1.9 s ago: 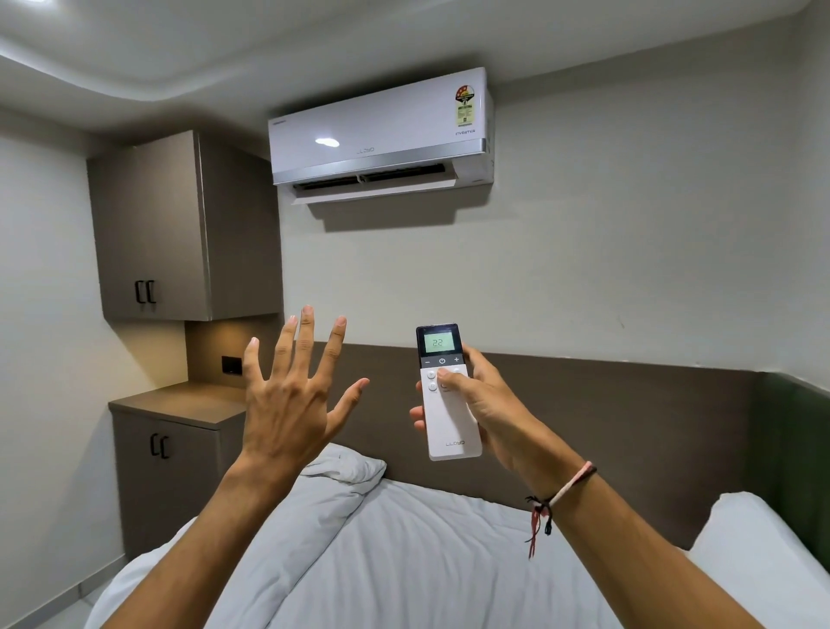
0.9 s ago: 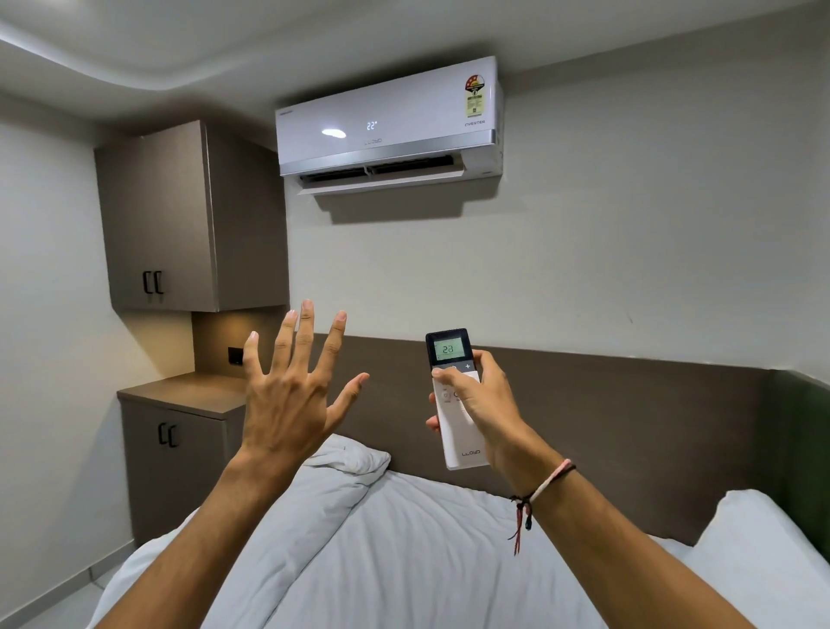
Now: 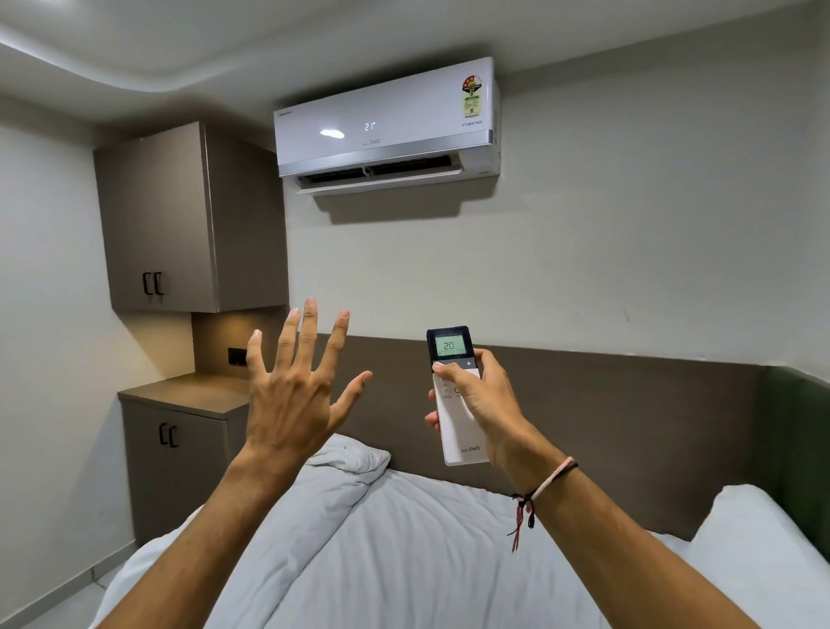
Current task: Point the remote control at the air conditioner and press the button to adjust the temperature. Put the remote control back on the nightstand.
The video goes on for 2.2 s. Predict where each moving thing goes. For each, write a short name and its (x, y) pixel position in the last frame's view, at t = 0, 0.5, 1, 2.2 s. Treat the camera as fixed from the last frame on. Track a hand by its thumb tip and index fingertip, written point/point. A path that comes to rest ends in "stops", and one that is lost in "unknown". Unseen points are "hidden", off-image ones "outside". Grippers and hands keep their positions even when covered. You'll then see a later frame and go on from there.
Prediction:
white and black remote control: (459, 396) (465, 399) (544, 437) outside
left hand: (362, 371)/(336, 317) (368, 372)/(341, 318) (436, 408)/(412, 356) outside
right hand: (435, 365)/(449, 358) (441, 368)/(457, 363) (512, 422)/(543, 382) outside

